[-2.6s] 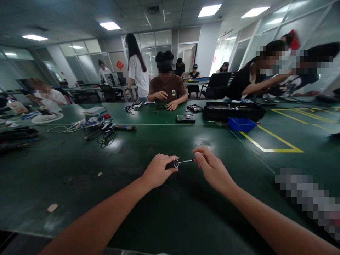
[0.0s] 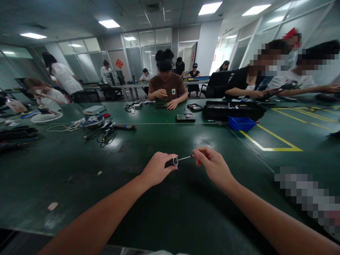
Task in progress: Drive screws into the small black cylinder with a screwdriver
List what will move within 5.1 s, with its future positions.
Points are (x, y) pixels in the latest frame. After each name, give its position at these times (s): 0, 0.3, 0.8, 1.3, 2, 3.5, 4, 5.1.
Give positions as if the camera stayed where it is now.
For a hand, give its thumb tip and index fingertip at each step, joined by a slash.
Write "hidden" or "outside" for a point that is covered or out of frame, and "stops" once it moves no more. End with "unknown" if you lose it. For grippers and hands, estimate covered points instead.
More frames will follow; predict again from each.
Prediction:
right hand: (195, 151)/(193, 154) (196, 152)/(191, 154) (196, 153)/(191, 148) (199, 146)/(197, 151) (197, 148)/(195, 151) (196, 153)/(195, 151) (202, 145)/(199, 151) (195, 153)/(192, 157)

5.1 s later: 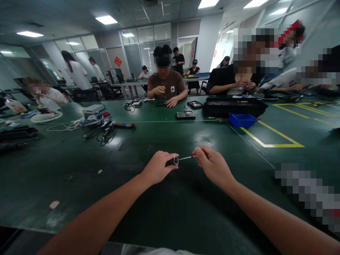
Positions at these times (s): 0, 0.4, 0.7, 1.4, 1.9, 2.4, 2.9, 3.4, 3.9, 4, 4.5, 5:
small black cylinder with silver rim: (173, 161) (173, 162) (173, 161) (173, 159) (174, 159) (173, 159) (174, 161) (174, 162) (173, 160) (172, 159) (169, 153) (180, 163)
red-handled screwdriver: (193, 157) (194, 157) (193, 157) (197, 152) (195, 152) (194, 153) (194, 157) (194, 156) (198, 150) (198, 150) (203, 146) (204, 144)
small round metal insert: hidden hidden hidden hidden hidden hidden hidden hidden (177, 160) (179, 164) (185, 164) (185, 163)
left hand: (177, 167)/(179, 156) (178, 168)/(180, 157) (177, 167)/(179, 156) (176, 164)/(178, 153) (178, 165)/(180, 154) (178, 165)/(180, 154) (178, 167)/(180, 156) (178, 167)/(180, 156) (176, 165)/(179, 155) (176, 165)/(178, 154) (174, 155)/(173, 148) (187, 168)/(186, 161)
right hand: (195, 150)/(193, 155) (196, 150)/(191, 153) (198, 150)/(192, 148) (202, 143)/(198, 148) (200, 145)/(196, 150) (199, 146)/(194, 152) (198, 149)/(193, 152) (198, 149)/(195, 148) (204, 141)/(200, 147) (203, 142)/(199, 147) (211, 139)/(205, 142) (213, 139)/(207, 141)

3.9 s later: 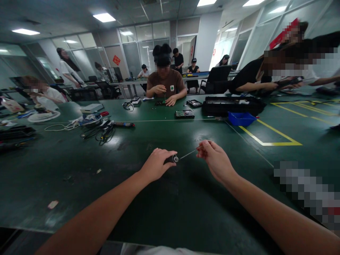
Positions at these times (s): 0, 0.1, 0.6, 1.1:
small black cylinder with silver rim: (172, 159) (171, 158) (168, 152) (179, 161)
red-handled screwdriver: (197, 149) (197, 149) (202, 145) (203, 143)
small round metal insert: (176, 159) (177, 163) (183, 163) (183, 162)
left hand: (175, 164)/(178, 153) (174, 163)/(177, 153) (173, 154)/(172, 146) (185, 167)/(185, 160)
right hand: (202, 140)/(199, 145) (201, 141)/(197, 146) (209, 138)/(203, 141) (212, 137)/(205, 140)

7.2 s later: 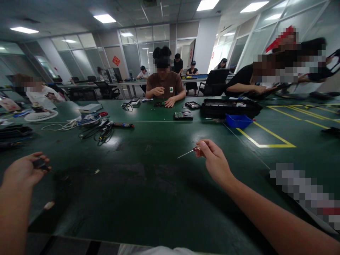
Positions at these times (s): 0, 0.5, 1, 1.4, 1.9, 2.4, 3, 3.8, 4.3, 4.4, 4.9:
small black cylinder with silver rim: hidden (38, 166) (75, 149) (162, 150) (171, 160) stops
red-handled screwdriver: (195, 149) (195, 149) (195, 149) (202, 146) (192, 153) (191, 155) (190, 159) (195, 152) (190, 156) (189, 157) (190, 159)
right hand: (200, 142)/(196, 145) (200, 141)/(196, 145) (201, 142)/(196, 145) (209, 140)/(203, 142) (195, 150)/(192, 150) (193, 153)/(192, 153) (193, 158)/(189, 155) (201, 143)/(197, 148) (192, 152)/(190, 154) (194, 152)/(189, 156) (195, 151)/(188, 153)

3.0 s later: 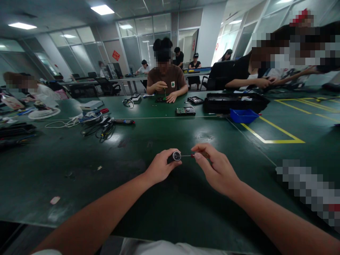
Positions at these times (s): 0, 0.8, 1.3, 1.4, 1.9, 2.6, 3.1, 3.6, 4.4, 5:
red-handled screwdriver: (192, 156) (198, 148) (192, 153) (191, 154) (192, 155) (192, 152) (196, 149) (192, 153) (194, 152) (197, 151)
right hand: (195, 154)/(191, 152) (203, 139)/(199, 144) (195, 149)/(192, 150) (196, 149)/(191, 153) (197, 147)/(190, 150) (196, 149)/(194, 148) (202, 141)/(198, 147) (197, 148)/(195, 152) (199, 148)/(196, 152) (201, 145)/(199, 149)

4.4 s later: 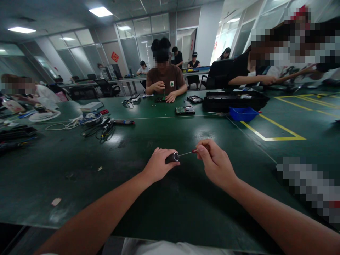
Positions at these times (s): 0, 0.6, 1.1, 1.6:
left hand: (179, 163)/(178, 153) (178, 160)/(177, 152) (179, 160)/(177, 156) (183, 168)/(182, 163)

